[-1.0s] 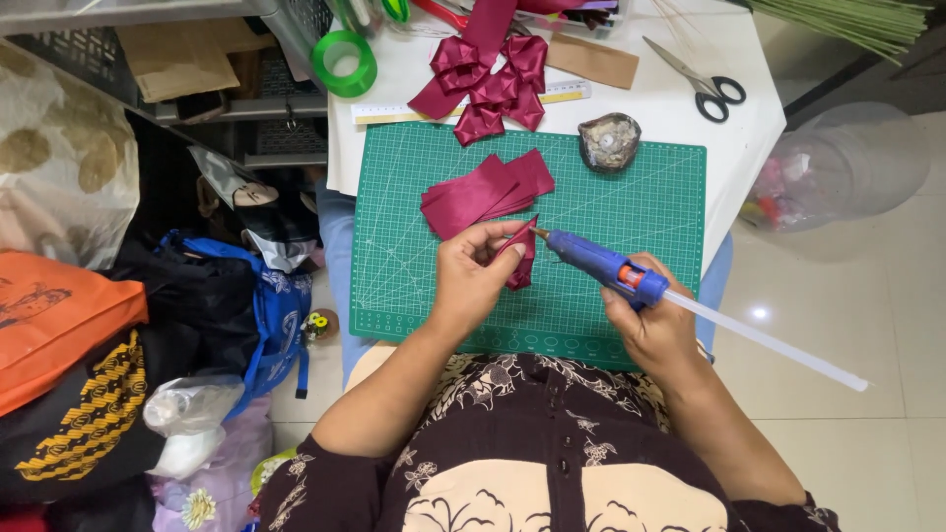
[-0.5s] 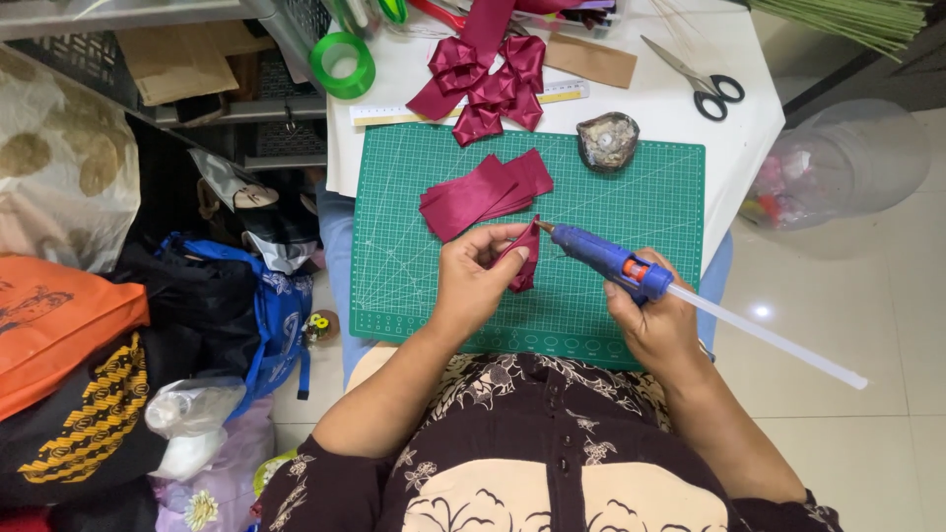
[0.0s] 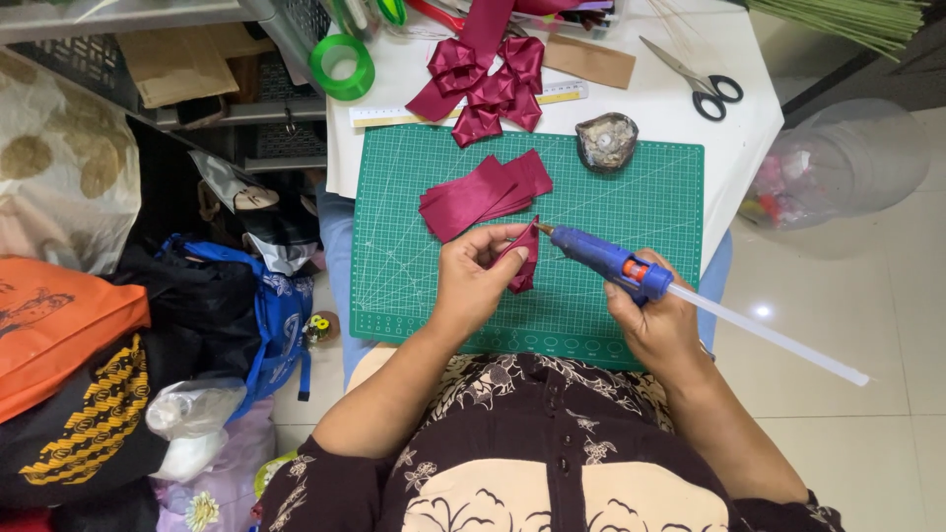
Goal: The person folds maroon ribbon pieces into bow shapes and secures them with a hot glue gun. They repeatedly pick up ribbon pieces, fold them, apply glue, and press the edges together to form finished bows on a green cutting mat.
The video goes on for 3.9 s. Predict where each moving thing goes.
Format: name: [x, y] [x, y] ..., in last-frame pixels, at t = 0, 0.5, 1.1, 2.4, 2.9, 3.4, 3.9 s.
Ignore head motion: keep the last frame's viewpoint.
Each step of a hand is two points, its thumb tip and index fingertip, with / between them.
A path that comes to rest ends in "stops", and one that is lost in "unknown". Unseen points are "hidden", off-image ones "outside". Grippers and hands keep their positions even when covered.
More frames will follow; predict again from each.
blue hot glue gun: [608, 260] [639, 163] [619, 168] stops
folded maroon ribbon piece: [523, 259] [526, 263] [530, 264] [537, 299] [537, 300] [531, 298] [534, 286]
left hand: [529, 252]/[527, 226] [523, 251]/[514, 210] [532, 254]/[509, 200] [538, 277]/[532, 222] [534, 276]/[528, 222] [537, 271]/[526, 218] [539, 264]/[513, 200]
right hand: [613, 278]/[621, 288] [635, 190]/[655, 170] [569, 243]/[567, 228] [556, 273]/[548, 278] [549, 273]/[542, 278] [565, 270]/[540, 275] [565, 268]/[556, 262]

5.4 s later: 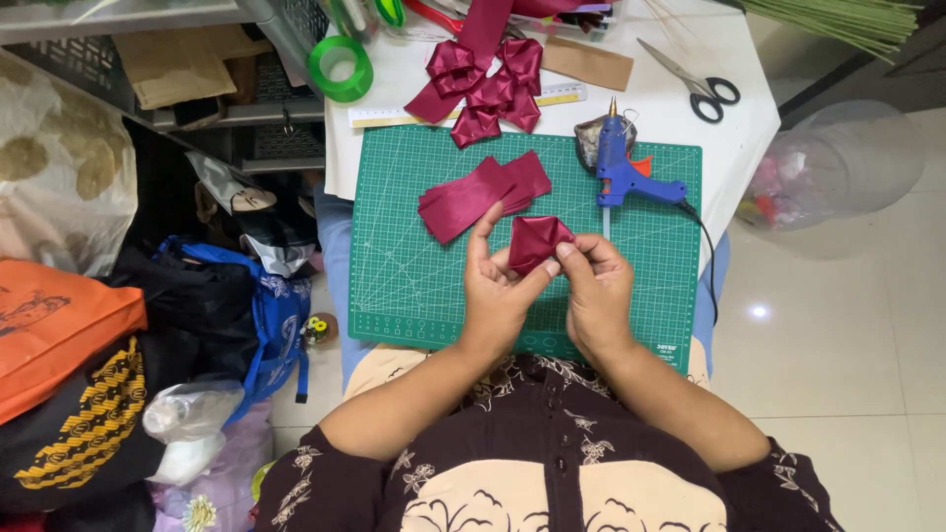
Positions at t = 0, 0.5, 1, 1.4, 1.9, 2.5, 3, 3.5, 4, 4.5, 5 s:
left hand: [560, 267]/[500, 203] [555, 263]/[499, 201] [551, 263]/[491, 204] [544, 262]/[484, 202] [539, 264]/[491, 198] [544, 279]/[515, 204] [549, 273]/[505, 207] [550, 273]/[502, 203] [549, 271]/[501, 201] [546, 268]/[493, 203] [534, 255]/[486, 208]
right hand: [560, 243]/[562, 244] [555, 246]/[559, 243] [554, 245]/[556, 247] [552, 253]/[554, 253] [576, 254]/[582, 226] [561, 273]/[558, 265] [564, 260]/[561, 257] [558, 260]/[559, 264] [555, 261]/[566, 251] [555, 255]/[579, 224] [540, 251]/[565, 221]

